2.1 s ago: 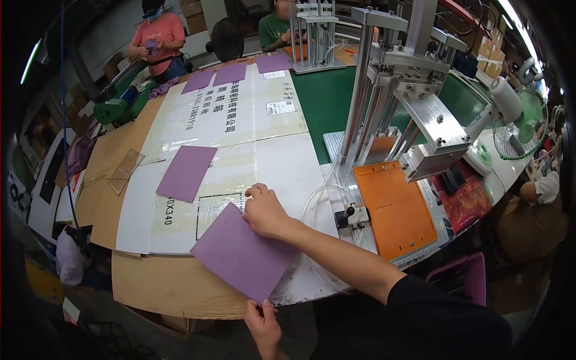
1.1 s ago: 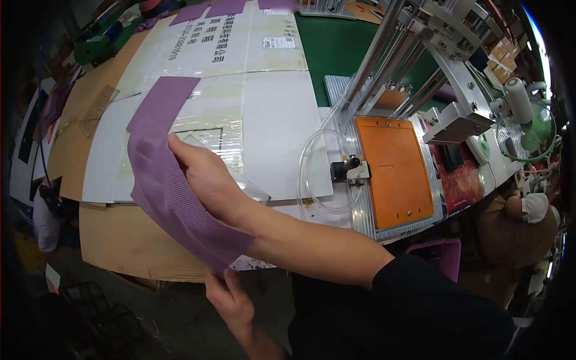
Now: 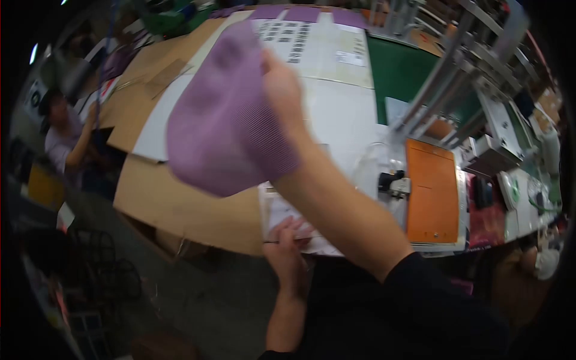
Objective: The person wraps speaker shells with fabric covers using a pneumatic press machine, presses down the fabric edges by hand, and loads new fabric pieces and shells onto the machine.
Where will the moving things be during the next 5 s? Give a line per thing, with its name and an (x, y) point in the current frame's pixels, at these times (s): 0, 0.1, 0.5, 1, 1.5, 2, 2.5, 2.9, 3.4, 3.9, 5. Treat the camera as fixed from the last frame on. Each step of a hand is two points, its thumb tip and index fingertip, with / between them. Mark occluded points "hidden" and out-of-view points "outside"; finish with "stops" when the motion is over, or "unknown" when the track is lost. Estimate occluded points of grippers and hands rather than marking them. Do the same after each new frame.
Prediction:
purple mesh fabric sheet: (229, 117) (257, 96) (350, 173) (375, 193) (382, 196) (318, 226) (436, 216) (434, 201) (435, 205) (430, 207) (428, 202)
clear plastic plate: (290, 207) (292, 211) (179, 203) (185, 200) (146, 80) (146, 80) hidden hidden hidden hidden hidden
left hand: (291, 227)/(292, 218) (287, 243)/(286, 231) (183, 250)/(177, 234) (193, 246)/(187, 231) (134, 115)/(144, 117) (318, 231)/(324, 225) (425, 183)/(430, 173) (417, 246)/(424, 216) (409, 245)/(414, 227) (408, 244)/(414, 227) (410, 245)/(410, 233)
right hand: (260, 51)/(233, 56) (259, 31)/(252, 30) (388, 134)/(349, 111) (410, 158)/(385, 145) (421, 163)/(388, 147) (391, 213)/(375, 185) (483, 199)/(467, 177) (477, 174)/(466, 158) (475, 176)/(465, 164) (470, 173)/(457, 162) (464, 169)/(451, 160)

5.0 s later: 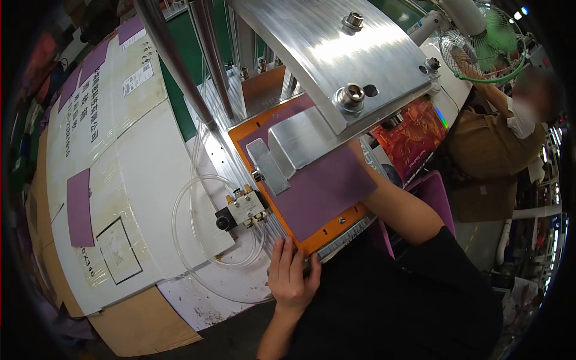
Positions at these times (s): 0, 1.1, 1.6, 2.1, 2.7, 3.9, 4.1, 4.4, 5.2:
left hand: (311, 256)/(299, 251) (312, 255)/(300, 250) (310, 256)/(300, 250) (310, 254)/(302, 248) (311, 252)/(304, 256) (310, 253)/(303, 260) (311, 253)/(304, 260) (309, 254)/(303, 259) (306, 259)/(301, 275)
right hand: (330, 114)/(304, 114) (359, 107)/(327, 100) (381, 201)/(380, 193) (366, 225)/(364, 205) (358, 242)/(356, 220) (336, 252)/(329, 229) (336, 255)/(330, 234) (333, 258)/(324, 235) (413, 229)/(413, 230)

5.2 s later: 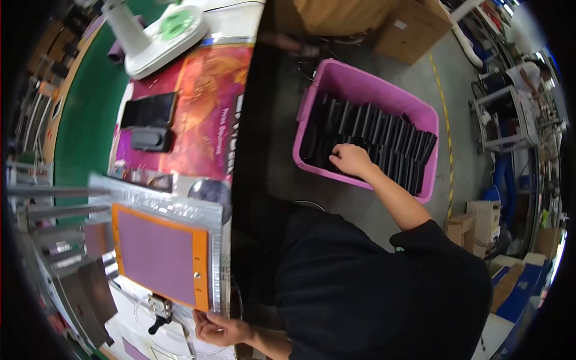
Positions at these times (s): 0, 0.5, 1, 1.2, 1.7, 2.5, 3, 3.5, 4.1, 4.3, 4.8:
black speaker shell: hidden hidden (323, 129) (318, 134) outside (177, 324) (134, 287) (163, 307) (197, 336) (172, 317) (120, 290)
left hand: (205, 316)/(216, 325) (263, 277)/(267, 293) (270, 262)/(275, 285) (284, 268)/(265, 270) outside (181, 344)/(159, 325) (150, 345)/(135, 338) (211, 322)/(176, 294) (202, 345)/(180, 303) (174, 332)/(164, 303) (132, 287)/(123, 261)
right hand: (332, 158)/(336, 155) (327, 109)/(335, 111) (328, 107)/(336, 102) (329, 143)/(328, 117) outside/(201, 355) (211, 312)/(163, 271) (133, 264)/(144, 260) (161, 322)/(132, 296) outside/(160, 349) (132, 275)/(133, 247) (107, 276)/(107, 258)

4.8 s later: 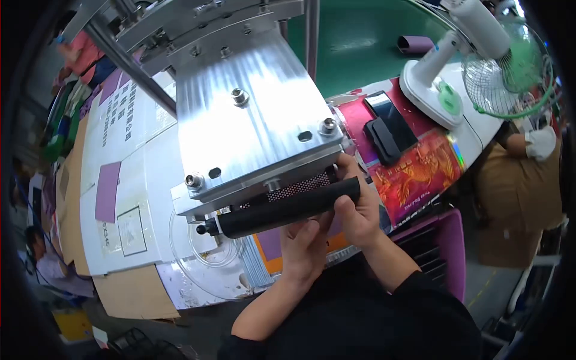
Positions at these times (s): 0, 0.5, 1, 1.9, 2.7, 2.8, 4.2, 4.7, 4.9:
black speaker shell: (288, 205) (285, 211) (286, 184) (288, 191) (296, 193) (295, 192) (285, 214) stops
left hand: (314, 223)/(310, 188) (265, 229)/(271, 195) (307, 243)/(287, 182) (265, 230)/(256, 151) (265, 226)/(276, 154) (261, 226)/(272, 153) (278, 241)/(269, 190) (265, 241)/(261, 197) (267, 239)/(264, 202)
right hand: (340, 204)/(322, 178) (350, 187)/(328, 162) (358, 166)/(365, 115) (346, 174)/(359, 107) (340, 183)/(352, 99) (342, 184)/(354, 99) (335, 228)/(344, 162) (326, 237)/(343, 164) (328, 218)/(348, 140)

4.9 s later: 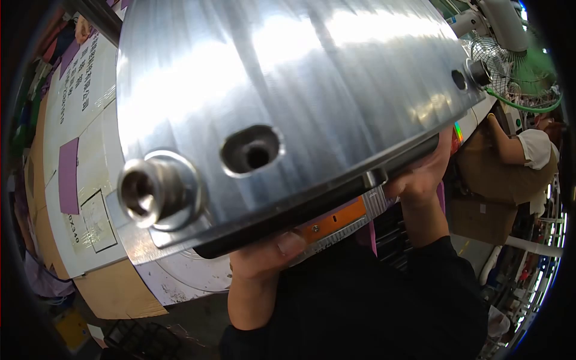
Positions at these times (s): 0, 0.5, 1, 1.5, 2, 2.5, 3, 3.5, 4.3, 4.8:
black speaker shell: (320, 207) (272, 233) (304, 147) (331, 166) (336, 170) (322, 156) (265, 161) (276, 160) (339, 163) (349, 166)
left hand: (288, 242)/(278, 185) (297, 251)/(293, 192) (339, 239)/(298, 133) (339, 257)/(335, 228) (341, 254)/(339, 230) (337, 253)/(326, 212) (314, 217)/(303, 193) (313, 219)/(305, 202) (327, 237)/(297, 148) (321, 233)/(282, 127)
right hand: (374, 206)/(416, 102) (374, 192)/(362, 131) (371, 188)/(363, 124) (380, 176)/(375, 110) (380, 182)/(377, 114) (376, 178)/(366, 109) (373, 193)/(365, 110) (412, 179)/(394, 110) (438, 129)/(396, 93) (452, 138)/(417, 102)

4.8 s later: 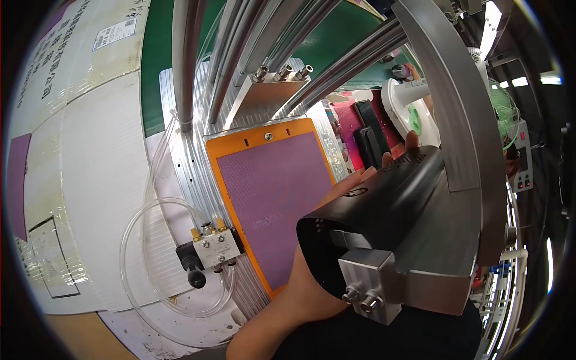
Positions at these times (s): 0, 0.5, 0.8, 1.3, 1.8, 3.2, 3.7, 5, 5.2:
black speaker shell: (371, 209) (361, 204) (325, 203) (371, 247) (360, 248) (393, 205) (391, 206) (399, 202) (408, 212)
left hand: (386, 264)/(357, 179) (371, 281)/(365, 249) (371, 252)/(359, 236) (351, 263)/(353, 211) (397, 227)/(384, 206) (377, 279)/(333, 166) (369, 264)/(332, 152) (378, 303)/(358, 187) (400, 272)/(377, 190)
right hand: (433, 182)/(411, 155) (435, 203)/(416, 168) (413, 231)/(417, 180) (415, 220)/(421, 176) (416, 218)/(418, 182) (418, 207)/(399, 182) (414, 209)/(399, 166) (416, 201)/(422, 144) (413, 213)/(416, 157)

